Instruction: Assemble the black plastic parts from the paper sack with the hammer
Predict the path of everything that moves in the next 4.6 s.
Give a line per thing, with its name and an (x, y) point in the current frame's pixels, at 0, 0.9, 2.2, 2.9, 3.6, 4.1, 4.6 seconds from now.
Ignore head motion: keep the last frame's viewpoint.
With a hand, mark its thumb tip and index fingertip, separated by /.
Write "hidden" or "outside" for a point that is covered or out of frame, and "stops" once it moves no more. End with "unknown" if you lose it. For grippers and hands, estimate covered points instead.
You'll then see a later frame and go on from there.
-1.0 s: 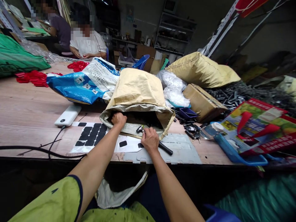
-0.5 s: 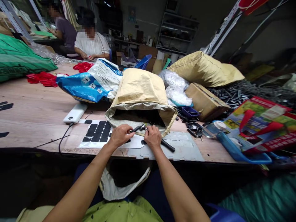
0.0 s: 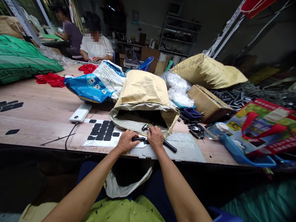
small hammer with black handle: (160, 139) (157, 149) (161, 141) stops
right hand: (149, 131)/(149, 129) (146, 137)/(144, 135) (150, 132)/(149, 130) stops

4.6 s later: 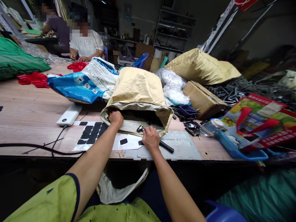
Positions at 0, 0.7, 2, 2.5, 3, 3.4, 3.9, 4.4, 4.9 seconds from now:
small hammer with black handle: (157, 140) (156, 140) (150, 150) (151, 145) (156, 141) stops
black plastic part: hidden (125, 122) (129, 138) (130, 139) (131, 139) (131, 137) (132, 137) hidden hidden
left hand: (120, 117)/(118, 114) (126, 125)/(126, 119) (130, 140)/(131, 138) (129, 142)/(129, 138) (130, 140)/(130, 138) (129, 134)/(129, 140) (129, 135)/(128, 141) (122, 175)/(122, 177) (135, 148)/(135, 150)
right hand: (145, 132)/(145, 130) (145, 132)/(145, 130) (140, 139)/(137, 136) (139, 135)/(137, 132) (145, 132)/(144, 129) stops

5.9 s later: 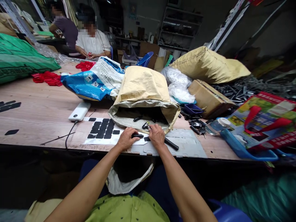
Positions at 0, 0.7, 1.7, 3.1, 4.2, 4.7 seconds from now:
small hammer with black handle: (162, 138) (158, 144) (161, 137) stops
black plastic part: (137, 136) (137, 135) (137, 135) (135, 172) hidden hidden
black plastic part: (137, 119) (137, 119) (137, 119) (137, 119) (138, 121) (137, 137)
left hand: (139, 138)/(138, 135) (138, 138)/(138, 134) (137, 136)/(137, 134) (135, 169)/(135, 169) (138, 124)/(137, 123) (137, 138)/(137, 135)
right hand: (150, 129)/(149, 127) (146, 134)/(144, 131) (150, 129)/(149, 126) stops

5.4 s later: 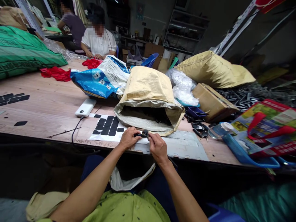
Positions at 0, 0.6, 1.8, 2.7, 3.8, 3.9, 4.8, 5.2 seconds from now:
small hammer with black handle: (160, 149) (165, 138) stops
left hand: (140, 137)/(141, 134) (139, 136)/(140, 134) (139, 130)/(138, 137) (130, 170)/(130, 171) unknown
right hand: (150, 137)/(147, 133) (155, 128)/(152, 126) stops

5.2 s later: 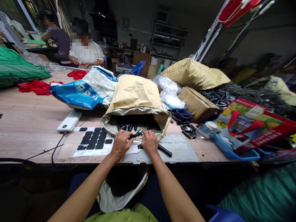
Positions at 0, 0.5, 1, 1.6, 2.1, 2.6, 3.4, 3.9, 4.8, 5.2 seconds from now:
small hammer with black handle: (155, 144) (156, 143) (152, 154) (150, 151) (155, 146) (155, 146) (155, 147) (155, 146) (155, 146) (152, 152)
black plastic part: (133, 136) (131, 144) (131, 144) (131, 144) (131, 144) (132, 141) hidden hidden hidden hidden
black plastic part: hidden hidden hidden hidden hidden hidden hidden (128, 133) (131, 146) (131, 145)
left hand: (134, 138)/(133, 135) (132, 146)/(131, 142) (132, 146)/(132, 143) (131, 147)/(131, 144) (130, 146)/(130, 143) (129, 140)/(128, 146) (121, 183)/(120, 185) (131, 134)/(129, 135) (132, 148)/(131, 145) (132, 147)/(131, 144)
right hand: (144, 136)/(144, 134) (146, 133)/(144, 130) (142, 143)/(138, 139) (139, 141)/(136, 138) (144, 137)/(142, 135) (143, 138)/(142, 135) (143, 138)/(142, 135) (143, 138)/(142, 135) (144, 138)/(142, 135) (143, 142)/(139, 138)

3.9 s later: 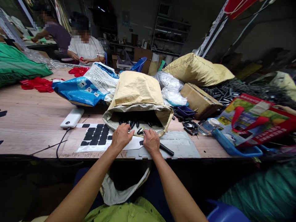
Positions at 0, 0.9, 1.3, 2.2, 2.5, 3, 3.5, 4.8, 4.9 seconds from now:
black plastic part: (130, 129) (133, 142) (133, 141) (132, 141) (132, 140) (134, 140) (134, 144) hidden hidden
left hand: (133, 130)/(131, 131) (134, 144)/(133, 141) (134, 143)/(132, 140) (131, 144)/(131, 139) (131, 142)/(132, 140) (131, 138)/(132, 140) (133, 143)/(133, 144) (126, 127)/(124, 127) (128, 128)/(126, 128)

